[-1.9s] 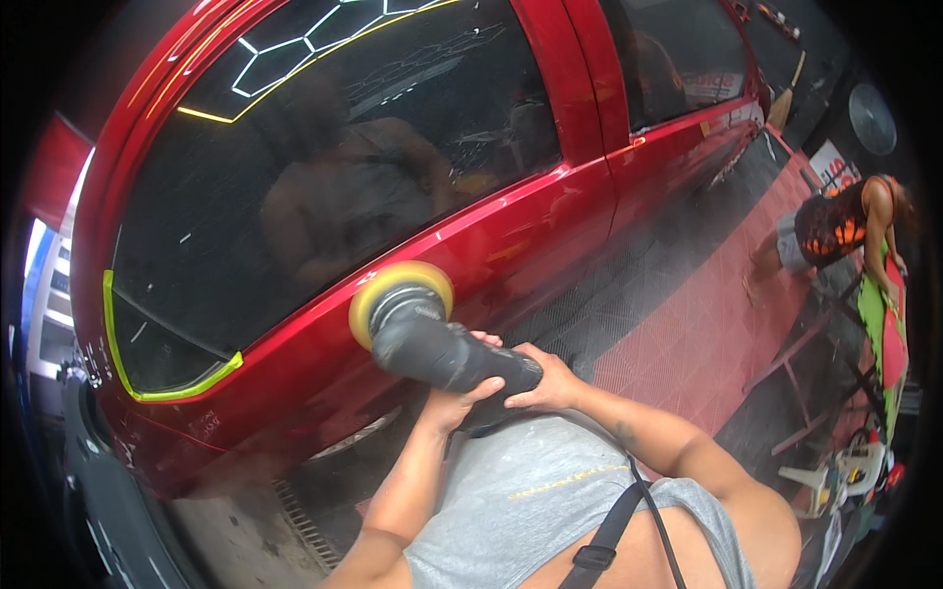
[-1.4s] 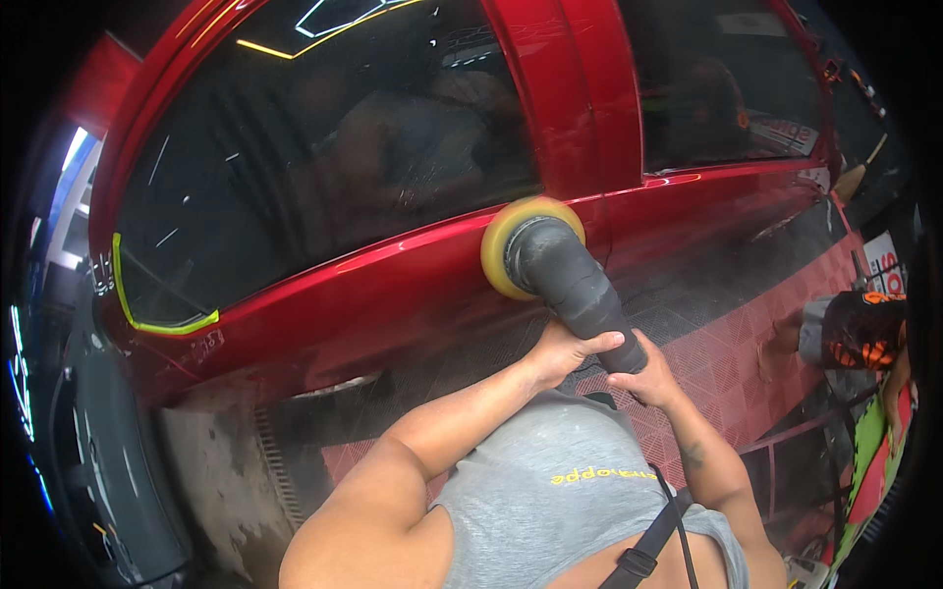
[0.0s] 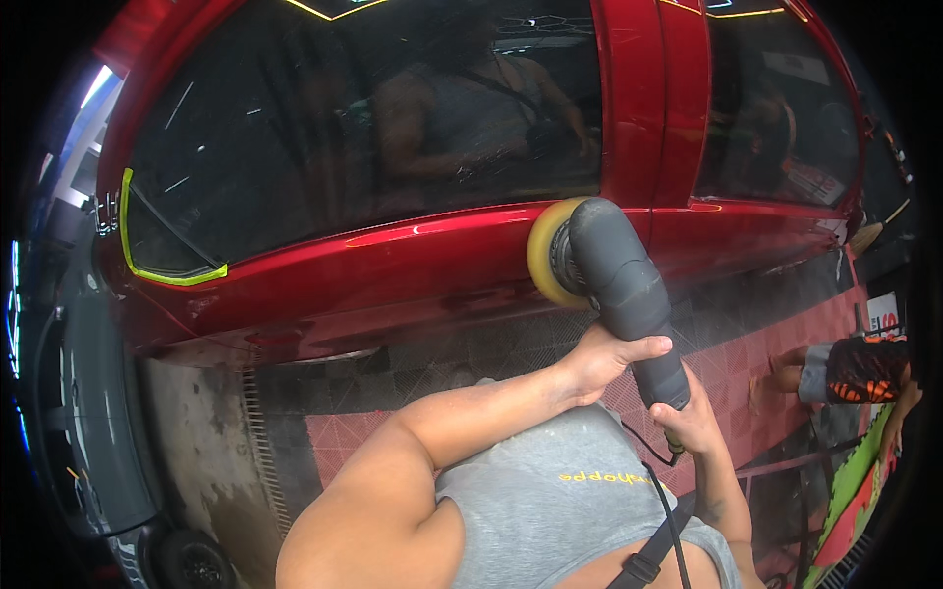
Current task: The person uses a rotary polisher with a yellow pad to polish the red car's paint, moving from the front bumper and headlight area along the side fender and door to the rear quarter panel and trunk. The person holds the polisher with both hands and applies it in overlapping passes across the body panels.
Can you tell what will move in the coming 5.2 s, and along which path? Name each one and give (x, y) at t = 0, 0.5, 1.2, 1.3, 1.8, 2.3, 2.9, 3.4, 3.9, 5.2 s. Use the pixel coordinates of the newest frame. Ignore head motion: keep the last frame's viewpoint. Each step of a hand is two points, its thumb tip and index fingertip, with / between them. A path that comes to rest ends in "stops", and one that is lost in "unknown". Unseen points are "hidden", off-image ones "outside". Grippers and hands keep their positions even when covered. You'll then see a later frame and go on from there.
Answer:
black rotary polisher with yellow pad: (616, 283) (445, 297) (267, 338) (294, 330) (366, 310) (253, 334) (254, 332) (185, 335) (279, 344) (184, 357)
left hand: (666, 344)/(661, 321) (499, 347)/(498, 297) (282, 374)/(292, 325) (311, 379)/(322, 329) (360, 374)/(386, 353) (263, 369)/(272, 327) (259, 372)/(274, 328) (194, 353)/(204, 318) (300, 391)/(299, 335) (200, 397)/(204, 357)
right hand: (646, 410)/(656, 372) (526, 411)/(548, 352) (327, 421)/(361, 356) (355, 429)/(389, 365) (390, 450)/(447, 397) (298, 428)/(336, 371) (295, 437)/(334, 376) (235, 393)/(256, 342) (344, 414)/(362, 353) (217, 410)/(225, 370)

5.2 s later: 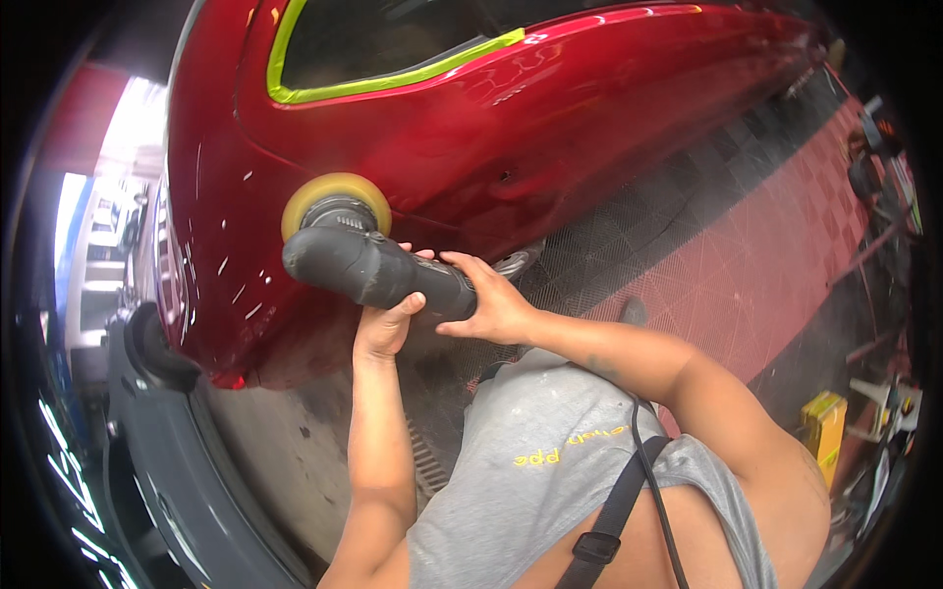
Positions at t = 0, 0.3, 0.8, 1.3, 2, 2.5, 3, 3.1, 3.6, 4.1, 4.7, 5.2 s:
black rotary polisher with yellow pad: (365, 262) (422, 196) (575, 141) (372, 232) (387, 219) (505, 203) (607, 183) (598, 192) (548, 230) (521, 250) (529, 241) (569, 209)
left hand: (426, 299)/(407, 244) (490, 259)/(479, 218) (596, 224)/(569, 190) (420, 301)/(414, 257) (423, 298)/(426, 260) (521, 273)/(514, 242) (618, 242)/(607, 218) (617, 254)/(607, 232) (598, 282)/(585, 257) (582, 295)/(562, 276) (591, 289)/(570, 267) (615, 265)/(604, 236)
right hand: (442, 330)/(443, 254) (465, 283)/(481, 201) (562, 241)/(576, 207) (391, 327)/(412, 258) (389, 312)/(421, 260) (473, 279)/(499, 236) (577, 247)/(593, 221) (578, 257)/(597, 227) (567, 296)/(582, 248) (556, 313)/(560, 257) (560, 307)/(566, 257) (584, 272)/(602, 225)

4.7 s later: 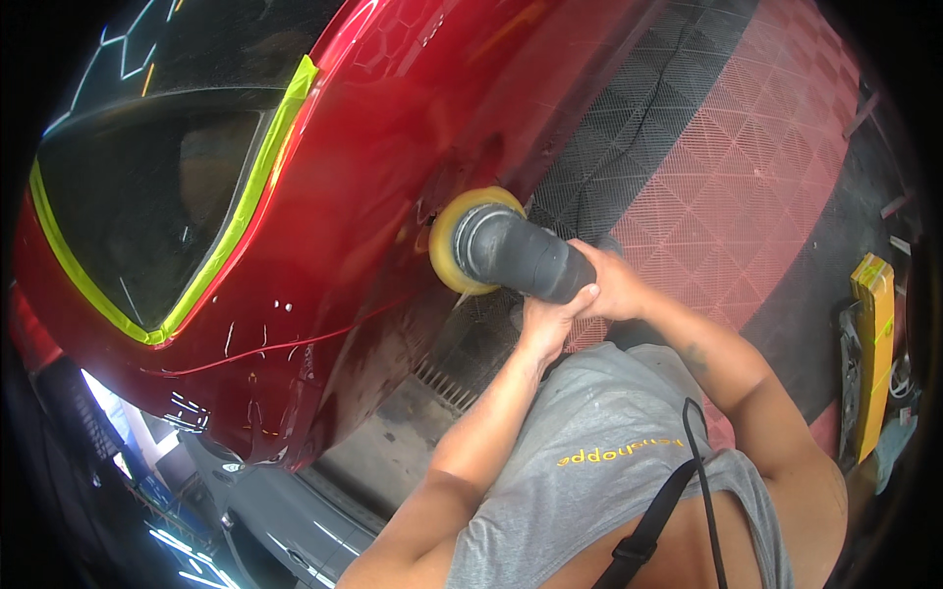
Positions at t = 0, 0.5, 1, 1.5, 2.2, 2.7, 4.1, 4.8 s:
black rotary polisher with yellow pad: (508, 247) (540, 195) (539, 207) (461, 293) (456, 246) (481, 217) (625, 49) (554, 87)
left hand: (597, 290)/(567, 256) (619, 256)/(595, 208) (616, 266)/(584, 215) (538, 328)/(511, 295) (531, 314)/(502, 277) (543, 297)/(509, 246) (633, 173)/(578, 135) (599, 158)/(559, 146)
right hand: (569, 315)/(558, 247) (584, 270)/(589, 199) (583, 281)/(580, 208) (510, 348)/(498, 281) (486, 333)/(483, 269) (498, 313)/(497, 255) (648, 93)/(602, 93) (578, 151)/(600, 72)

